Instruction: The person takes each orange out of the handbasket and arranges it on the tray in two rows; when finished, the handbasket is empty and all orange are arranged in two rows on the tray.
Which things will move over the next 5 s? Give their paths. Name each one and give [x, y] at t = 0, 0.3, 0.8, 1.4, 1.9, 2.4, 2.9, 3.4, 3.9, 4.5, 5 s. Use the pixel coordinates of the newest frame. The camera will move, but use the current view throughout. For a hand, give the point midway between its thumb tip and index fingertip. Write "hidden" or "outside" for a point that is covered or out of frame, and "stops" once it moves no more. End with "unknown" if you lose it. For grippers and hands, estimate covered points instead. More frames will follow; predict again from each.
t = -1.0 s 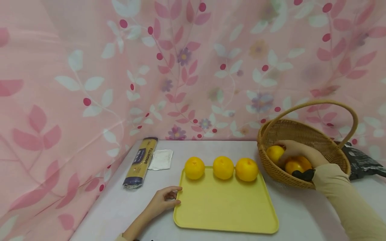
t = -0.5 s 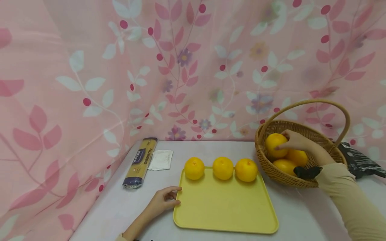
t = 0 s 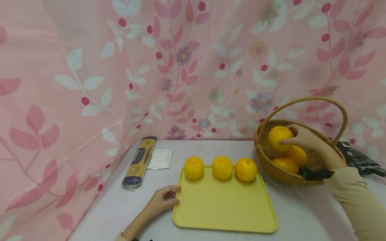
orange: [280, 139] [282, 138] [278, 144] [240, 166] [206, 186] [195, 192] [191, 202] [192, 203] stops
right hand: [283, 135] [286, 133] [282, 140] [241, 163] [207, 183] [195, 191] [189, 200] stops

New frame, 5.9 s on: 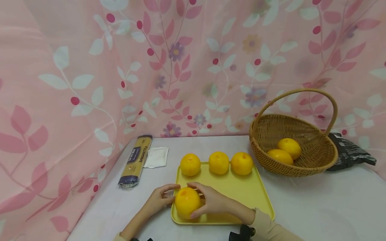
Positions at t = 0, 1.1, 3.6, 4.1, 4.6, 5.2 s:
orange: [289, 149] [289, 149] [292, 148] [293, 138] [294, 134] [294, 130]
right hand: [186, 199] [239, 147] [291, 145] [293, 132] unknown

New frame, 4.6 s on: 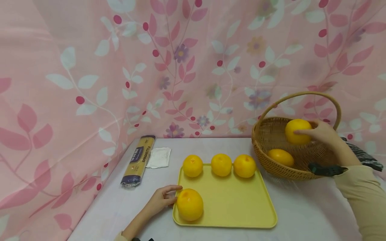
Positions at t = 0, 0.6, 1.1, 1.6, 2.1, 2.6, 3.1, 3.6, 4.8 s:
orange: [298, 138] [299, 133] [289, 139] [263, 161] [241, 180] [231, 190] [225, 205] stops

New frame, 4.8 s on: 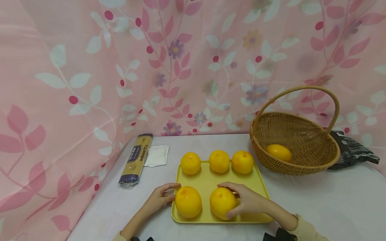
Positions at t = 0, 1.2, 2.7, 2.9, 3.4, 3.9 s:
orange: [278, 154] [278, 154] [279, 154] [279, 146] [281, 136] [284, 130]
right hand: [220, 199] [278, 115] [275, 150] [277, 142] [281, 132] [286, 125]

